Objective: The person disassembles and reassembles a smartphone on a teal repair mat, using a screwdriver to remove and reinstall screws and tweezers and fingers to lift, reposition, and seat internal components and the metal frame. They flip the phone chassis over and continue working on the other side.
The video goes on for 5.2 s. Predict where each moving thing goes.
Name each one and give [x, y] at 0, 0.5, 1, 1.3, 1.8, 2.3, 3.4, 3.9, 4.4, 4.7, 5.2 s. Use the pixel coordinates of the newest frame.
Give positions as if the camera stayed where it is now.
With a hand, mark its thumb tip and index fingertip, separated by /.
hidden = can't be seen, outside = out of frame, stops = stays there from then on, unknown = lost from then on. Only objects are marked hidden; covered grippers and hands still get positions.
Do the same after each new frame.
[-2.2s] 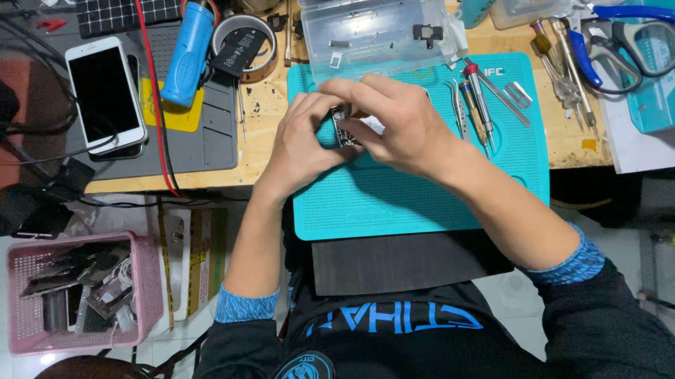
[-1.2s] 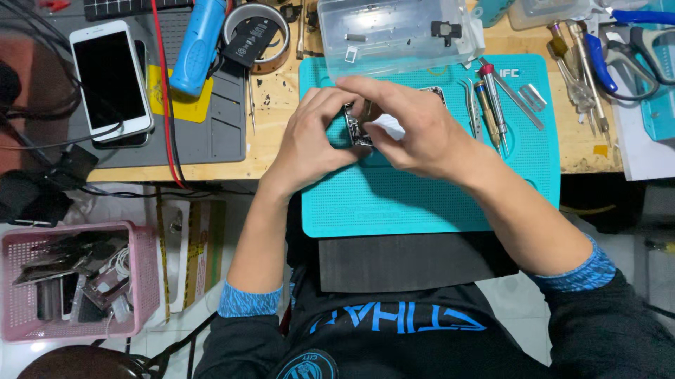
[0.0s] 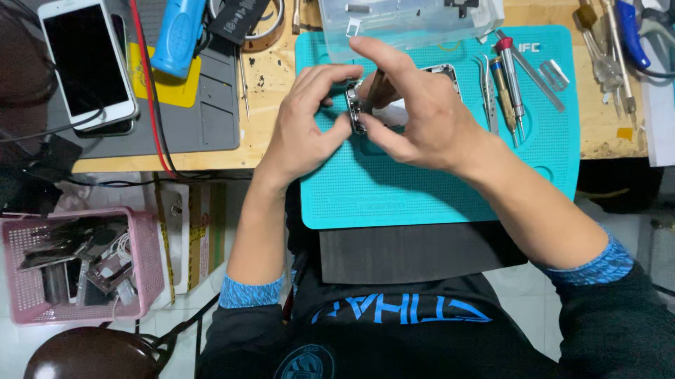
brass precision screwdriver: [374, 88] [403, 22] [409, 54] [412, 71] [385, 95] [367, 101] [362, 95] [363, 99] [368, 94] stops
left hand: [351, 115]/[361, 68] [355, 100]/[357, 71] [361, 103]/[360, 70] [365, 101]/[364, 65] [365, 103]/[362, 67] [362, 103]/[360, 68] [358, 111]/[357, 73] [359, 108]/[359, 71] [364, 140]/[362, 68] [367, 131]/[364, 63] [367, 130]/[365, 64]
right hand: [366, 113]/[358, 47] [429, 31]/[417, 34] unknown

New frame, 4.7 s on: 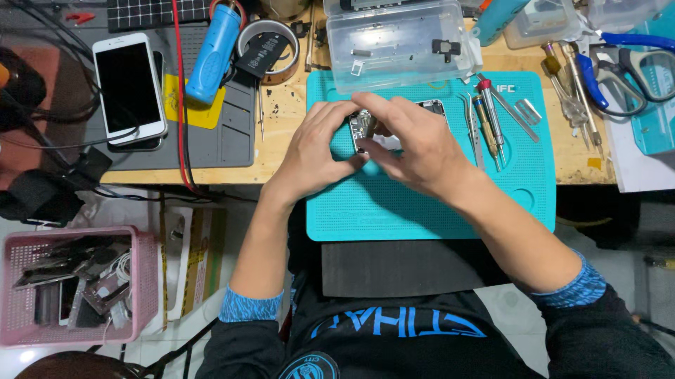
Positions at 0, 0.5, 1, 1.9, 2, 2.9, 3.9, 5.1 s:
brass precision screwdriver: [370, 124] [373, 123] [376, 121] [424, 65] [424, 40] [400, 113] [396, 32] [379, 127]
left hand: [367, 157]/[365, 99] [367, 157]/[366, 99] [367, 158]/[368, 100] [363, 141]/[363, 89] [359, 126]/[360, 87] [366, 161]/[359, 104] [371, 159]/[357, 90] [364, 161]/[354, 105]
right hand: [364, 145]/[355, 96] [365, 142]/[354, 90] [367, 141]/[359, 87] [416, 91]/[416, 40] [420, 60]/[415, 42] [384, 125]/[386, 110] [381, 5]/outside [374, 144]/[370, 100]

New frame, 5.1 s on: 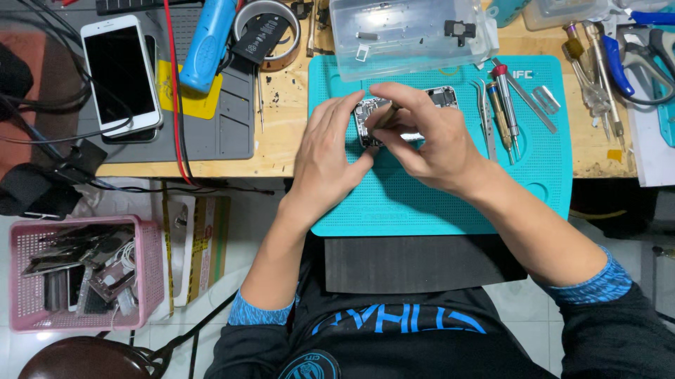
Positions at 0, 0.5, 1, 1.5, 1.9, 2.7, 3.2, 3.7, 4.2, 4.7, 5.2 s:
brass precision screwdriver: [385, 116] [371, 117] [367, 114] [367, 116] [369, 115] [370, 112] [373, 111] [379, 111] [383, 109] [422, 21] [429, 24]
right hand: [379, 133]/[376, 87] [372, 136]/[360, 101] [370, 129]/[354, 94] [367, 134]/[347, 94] [368, 133]/[349, 90] [366, 130]/[350, 83] [367, 129]/[354, 79] [372, 134]/[362, 77] [375, 130]/[374, 66] [415, 11]/[408, 9] [412, 37]/[412, 24]

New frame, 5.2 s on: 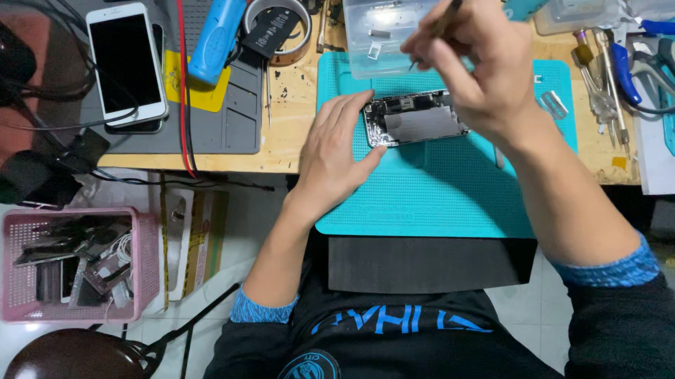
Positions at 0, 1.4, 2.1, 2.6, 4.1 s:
brass precision screwdriver: [441, 24] [375, 119] [375, 115] [375, 114] [387, 117]
left hand: [379, 148]/[367, 92] [372, 153]/[365, 92] [372, 151]/[368, 97] [373, 150]/[366, 96] [367, 103]/[367, 82]
right hand: [423, 37]/[424, 24] [375, 139]/[362, 112] [375, 133]/[359, 93] [374, 133]/[357, 86] [381, 137]/[378, 84]

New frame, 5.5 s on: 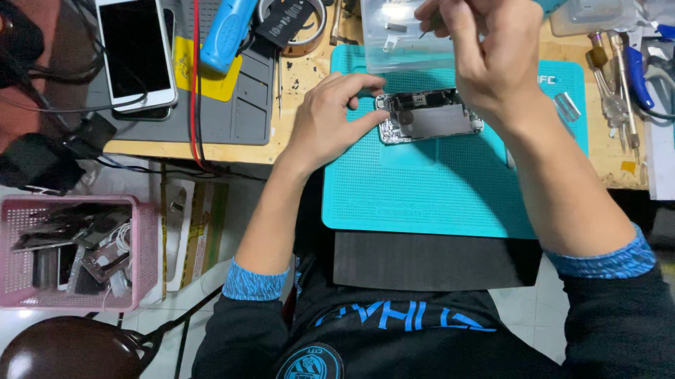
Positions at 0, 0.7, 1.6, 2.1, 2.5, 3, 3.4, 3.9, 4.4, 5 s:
brass precision screwdriver: [439, 18] [429, 105] [416, 103] [414, 101] [415, 102] [414, 104] [414, 110] [412, 111] stops
left hand: [389, 114]/[385, 79] [382, 120]/[380, 83] [378, 118]/[378, 82] stops
right hand: outside/[433, 8] [396, 128]/[408, 74] [382, 128]/[382, 82] [378, 120]/[372, 78] [375, 124]/[373, 72] [377, 121]/[375, 72] [385, 123]/[380, 76] stops

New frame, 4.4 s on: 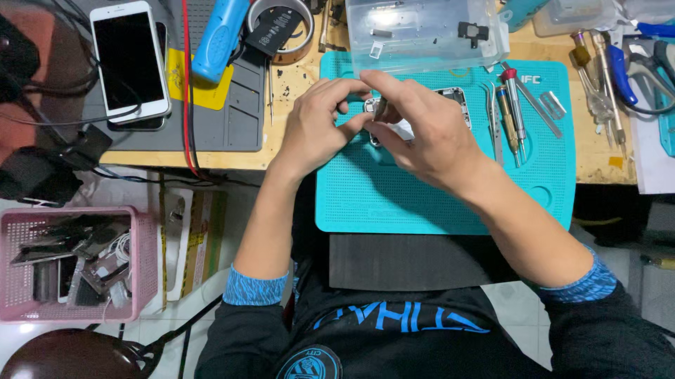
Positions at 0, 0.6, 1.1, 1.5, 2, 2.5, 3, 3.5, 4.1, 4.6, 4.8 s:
brass precision screwdriver: [380, 109] [377, 111] [381, 107] [408, 85] outside [515, 44] [564, 75] [539, 89] stops
curved metal tweezers: [494, 122] [494, 122] [494, 122] [494, 122] [494, 122] [494, 122] [494, 122] [486, 105] [419, 121] [411, 125] [411, 124]
left hand: [368, 119]/[367, 91] [369, 119]/[366, 90] [368, 119]/[367, 89] [368, 157]/[365, 87] [380, 152]/[371, 89] [378, 153]/[378, 91] [374, 150]/[372, 87] [380, 142]/[376, 73] [382, 144]/[376, 76] stops
right hand: [371, 128]/[365, 74] [374, 126]/[366, 78] [373, 127]/[368, 71] [384, 120]/[393, 48] [412, 6]/[405, 15] unknown

